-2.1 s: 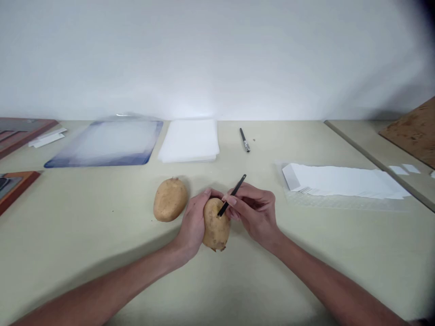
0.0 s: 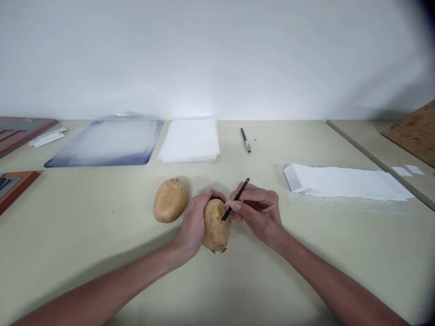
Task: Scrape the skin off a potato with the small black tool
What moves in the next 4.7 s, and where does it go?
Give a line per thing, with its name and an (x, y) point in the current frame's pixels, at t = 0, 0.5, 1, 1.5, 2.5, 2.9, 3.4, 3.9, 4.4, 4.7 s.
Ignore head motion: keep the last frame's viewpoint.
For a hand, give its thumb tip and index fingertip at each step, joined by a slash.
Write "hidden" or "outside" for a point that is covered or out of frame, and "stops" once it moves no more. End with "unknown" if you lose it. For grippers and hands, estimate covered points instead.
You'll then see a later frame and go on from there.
small black scraping tool: (235, 199) (231, 200) (232, 205) (231, 204) (232, 212) (229, 209) (229, 205) (230, 212) (233, 217) (233, 216)
right hand: (230, 206)/(228, 209) (226, 210)/(223, 212) (226, 217)/(223, 214) (225, 216)/(223, 213) (225, 222)/(224, 219) (224, 224)/(226, 223) (224, 217)/(223, 213) (225, 221)/(230, 228) (227, 220)/(231, 226) (226, 217)/(232, 226)

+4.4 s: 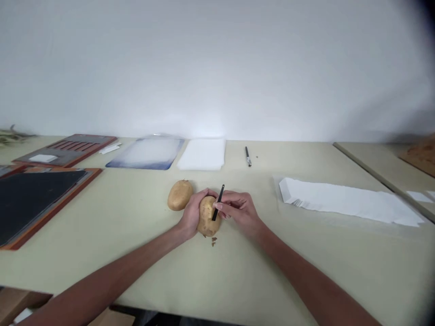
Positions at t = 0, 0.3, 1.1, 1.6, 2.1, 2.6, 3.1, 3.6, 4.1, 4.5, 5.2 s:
small black scraping tool: (218, 203) (218, 201) (215, 203) (220, 200) (218, 203) (243, 193) (236, 223) stops
right hand: (215, 206)/(219, 214) (214, 204)/(220, 214) (211, 205)/(217, 217) (217, 206)/(213, 202) (214, 208)/(210, 205) (239, 197)/(240, 198) (236, 224)/(232, 211) (213, 226)/(211, 215) (211, 224)/(211, 224) (214, 231)/(214, 220) (214, 230)/(216, 231)

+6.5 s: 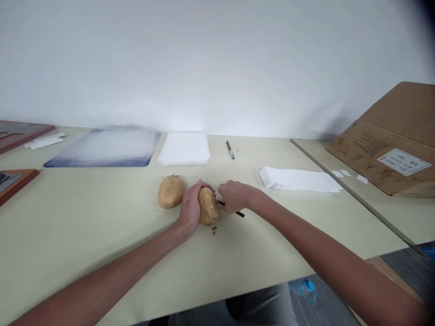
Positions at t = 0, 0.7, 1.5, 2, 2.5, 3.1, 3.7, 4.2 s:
potato with scraped patches: (209, 206) (209, 207) (199, 220) (206, 219) (212, 211) stops
small black scraping tool: (232, 209) (224, 200) (218, 202) (229, 204) (227, 201) (230, 198) (233, 194) (236, 184)
left hand: (203, 179)/(212, 193) (202, 180)/(211, 194) (193, 190)/(203, 206) (201, 190)/(209, 203) (209, 183)/(215, 195) stops
right hand: (229, 211)/(226, 205) (223, 199)/(226, 195) (220, 202)/(214, 198) (229, 207)/(232, 207) (229, 213)/(229, 202) (240, 200)/(236, 201) (243, 197)/(240, 200) (234, 186)/(234, 187)

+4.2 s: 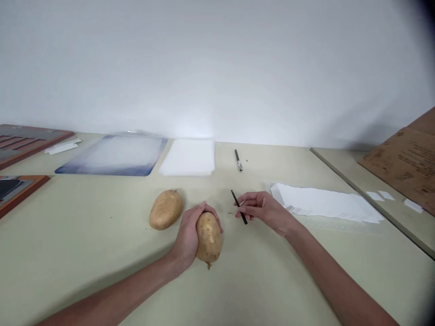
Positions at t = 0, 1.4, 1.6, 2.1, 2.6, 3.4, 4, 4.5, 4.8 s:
small black scraping tool: (239, 207) (229, 212) (229, 209) (230, 208) (229, 210) stops
left hand: (208, 202)/(217, 221) (216, 199)/(223, 218) stops
right hand: (237, 209)/(237, 208) (224, 216)/(226, 215) (226, 210)/(228, 213) (227, 210)/(229, 212) (224, 212)/(226, 213) (226, 216)/(228, 216) (225, 222)/(226, 219) (224, 222)/(225, 221) (226, 217)/(228, 217)

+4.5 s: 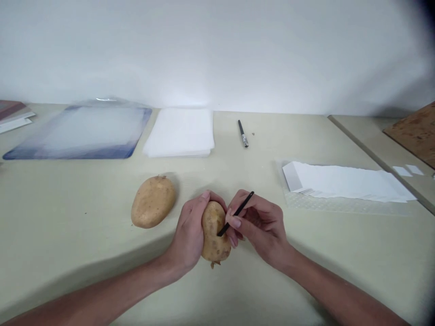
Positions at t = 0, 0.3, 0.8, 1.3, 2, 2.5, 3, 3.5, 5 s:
small black scraping tool: (236, 214) (237, 209) (236, 211) (231, 206) (229, 207) (231, 205) (232, 206) (231, 208) (232, 210)
right hand: (230, 221)/(232, 222) (232, 215)/(235, 217) (230, 217)/(232, 219) (224, 216)/(230, 215) (224, 213)/(229, 216) (227, 212)/(231, 215) (227, 212)/(231, 215) (225, 217)/(230, 219) (224, 222)/(232, 220)

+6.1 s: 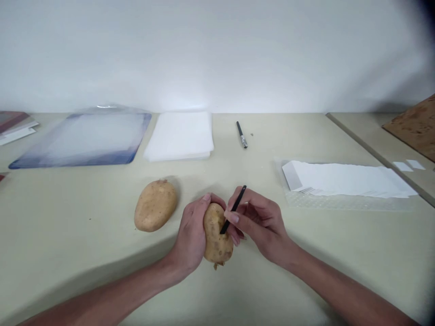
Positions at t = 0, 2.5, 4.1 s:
small black scraping tool: (233, 210) (230, 235) (232, 232)
right hand: (226, 223)/(232, 221) (226, 256)/(233, 251) (228, 253)/(234, 246)

